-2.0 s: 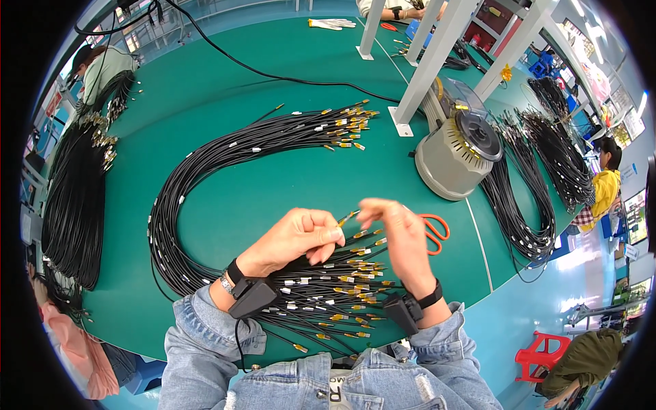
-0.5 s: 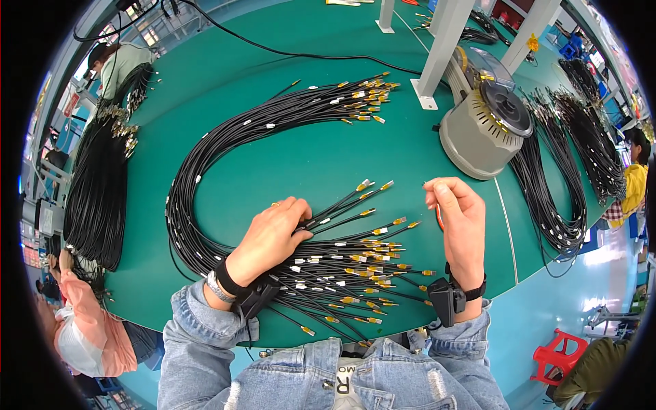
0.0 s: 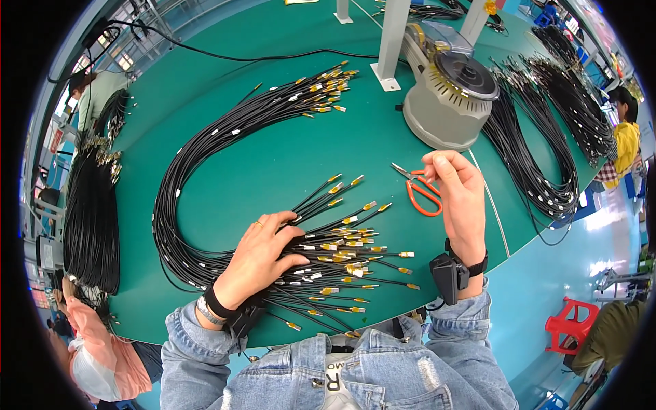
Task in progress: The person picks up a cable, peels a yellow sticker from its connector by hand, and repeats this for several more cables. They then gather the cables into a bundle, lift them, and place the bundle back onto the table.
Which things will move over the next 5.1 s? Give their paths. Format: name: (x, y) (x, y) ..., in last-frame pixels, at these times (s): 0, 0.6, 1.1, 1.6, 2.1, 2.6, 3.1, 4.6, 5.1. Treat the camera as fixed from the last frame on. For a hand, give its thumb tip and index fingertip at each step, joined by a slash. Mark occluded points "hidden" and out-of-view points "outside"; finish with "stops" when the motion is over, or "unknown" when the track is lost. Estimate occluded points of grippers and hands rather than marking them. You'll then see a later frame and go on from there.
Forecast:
black cable bundle with yellow-taped connectors: (167, 195) (167, 195) (167, 195) (160, 224) (164, 227) (170, 282) (174, 289) (148, 247) (147, 238)
left hand: (302, 258)/(300, 234) (276, 247)/(268, 213) (230, 261)/(215, 217) (190, 193)/(171, 164) (185, 185)/(175, 163) (167, 242)/(152, 226) (175, 204)/(160, 182) (138, 233)/(128, 226) (171, 241)/(138, 223)
right hand: (438, 158)/(425, 161) (428, 168)/(416, 172) (355, 215)/(355, 200) (325, 328)/(283, 295) (329, 281)/(283, 261) (281, 170)/(250, 162) (274, 287)/(263, 251) (199, 195)/(201, 167) (185, 208)/(195, 166)

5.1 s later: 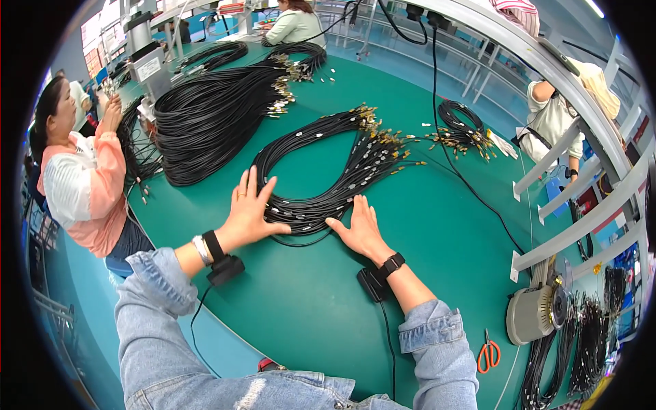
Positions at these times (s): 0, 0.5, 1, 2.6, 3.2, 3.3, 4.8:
black cable bundle with yellow-taped connectors: (282, 208) (268, 194) (276, 156) (281, 154) stops
black cable bundle with silver connectors: (538, 398) (538, 398) (538, 398) (508, 398) outside outside outside
left hand: (288, 226)/(272, 177) (320, 218)/(327, 183) (332, 167)/(338, 143) (524, 381)/(506, 369) (529, 374)/(514, 372) (527, 374)/(512, 369) (525, 409)/(544, 389)
right hand: (330, 221)/(360, 197) (336, 183)/(353, 169) (364, 230)/(371, 223) (542, 380)/(553, 383) (527, 396)/(530, 400) (525, 398)/(527, 402) outside

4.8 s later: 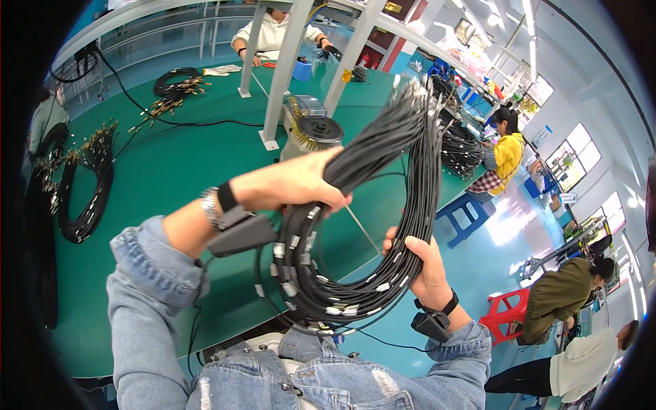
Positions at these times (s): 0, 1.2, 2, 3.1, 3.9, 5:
black cable bundle with silver connectors: (338, 302) (99, 261) (81, 242) stops
single black cable: hidden hidden (136, 200) (146, 199) (154, 193) (114, 142)
left hand: (345, 207)/(355, 177) (119, 202)/(129, 181) (143, 298)/(132, 253) (143, 306)/(136, 269) (139, 220)/(137, 197) (77, 218)/(79, 215)
right hand: (407, 237)/(398, 221) (163, 321)/(162, 317) (173, 244)/(177, 232) (184, 219)/(194, 214) (226, 192)/(233, 186) (185, 130)/(184, 121)

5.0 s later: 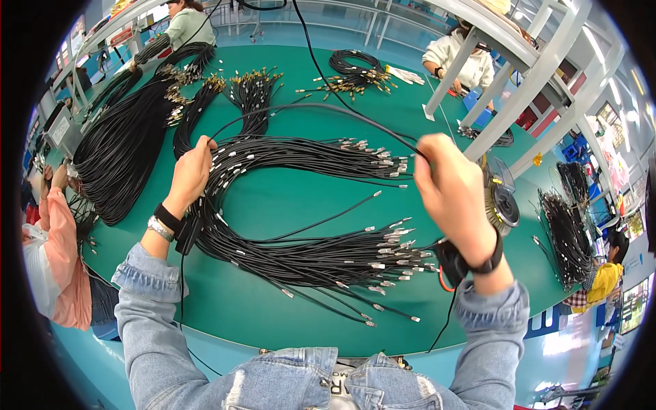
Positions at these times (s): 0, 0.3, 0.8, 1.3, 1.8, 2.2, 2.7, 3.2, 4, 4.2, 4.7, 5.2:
black cable bundle with silver connectors: (210, 195) (210, 195) (211, 190) (221, 187) (214, 188) (210, 198) (206, 193) (211, 181) (210, 186) (211, 182) (209, 174) (222, 185)
single black cable: (302, 106) (295, 130) hidden hidden hidden hidden hidden hidden hidden hidden hidden hidden
single black cable: hidden hidden hidden hidden (298, 255) (264, 279) (250, 309) (292, 289) (284, 292) (280, 296) (313, 288) (317, 273)
left hand: (205, 153)/(209, 151) (201, 161)/(199, 151) (278, 293)/(297, 247) (303, 254)/(304, 218) (286, 248)/(281, 220) (284, 252)/(276, 226) (274, 251)/(280, 224) (270, 240)/(274, 214) (212, 261)/(233, 212) (210, 254)/(230, 211) (202, 196)/(212, 190) (223, 264)/(249, 210)
right hand: (421, 158)/(426, 149) (391, 170)/(388, 155) (349, 255)/(351, 225) (378, 240)/(370, 204) (320, 271)/(320, 265) (300, 289)/(305, 287) (299, 339)/(296, 333) (362, 331)/(361, 326) (375, 302)/(376, 298) (367, 316)/(369, 310) (433, 336)/(438, 328) (395, 278)/(392, 263)

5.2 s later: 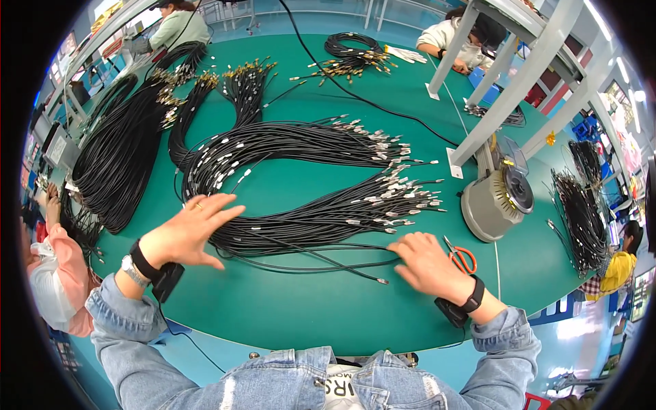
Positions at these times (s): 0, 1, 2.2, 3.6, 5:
single black cable: (313, 271) (386, 256) stops
single black cable: (343, 268) (343, 268) (348, 267) (388, 260) (400, 260)
yellow sticker: hidden hidden (529, 205) (452, 249) (437, 267)
left hand: (219, 265)/(240, 209) (322, 269)/(335, 242) (351, 277)/(351, 267) (373, 276)/(388, 246) (400, 270)/(404, 262)
right hand: (398, 270)/(395, 254) (492, 226)/(488, 225) (526, 210)/(524, 206) (455, 258)/(451, 250) (442, 273)/(437, 269)

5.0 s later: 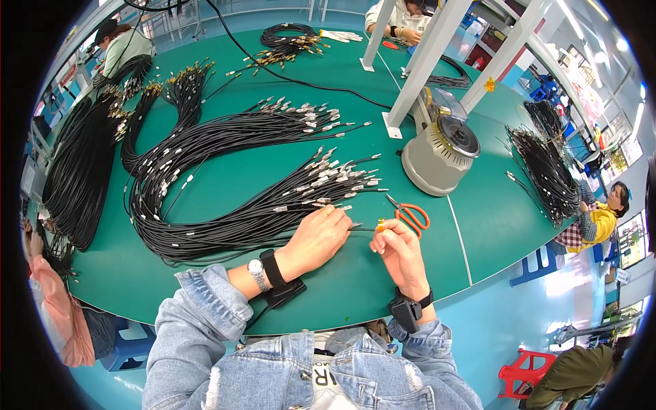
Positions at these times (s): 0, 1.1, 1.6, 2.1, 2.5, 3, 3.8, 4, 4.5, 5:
single black cable: (343, 227) (307, 250) (299, 262) (300, 264) (300, 264) (300, 264) (297, 266) (297, 266) (298, 263) (301, 263)
yellow sticker: (380, 225) (359, 244) (321, 267) (321, 262) (322, 261) (322, 261) (317, 261) (318, 260) stops
left hand: (345, 237)/(347, 227) (314, 255)/(309, 250) (308, 266)/(306, 261) (308, 267)/(307, 263) (308, 267)/(307, 263) (305, 269)/(311, 262) (311, 267)/(312, 256) (312, 266)/(313, 258) (311, 263)/(309, 258) (311, 261)/(314, 253)
right hand: (386, 231)/(381, 228) (364, 249)/(360, 249) (321, 267)/(321, 270) stops

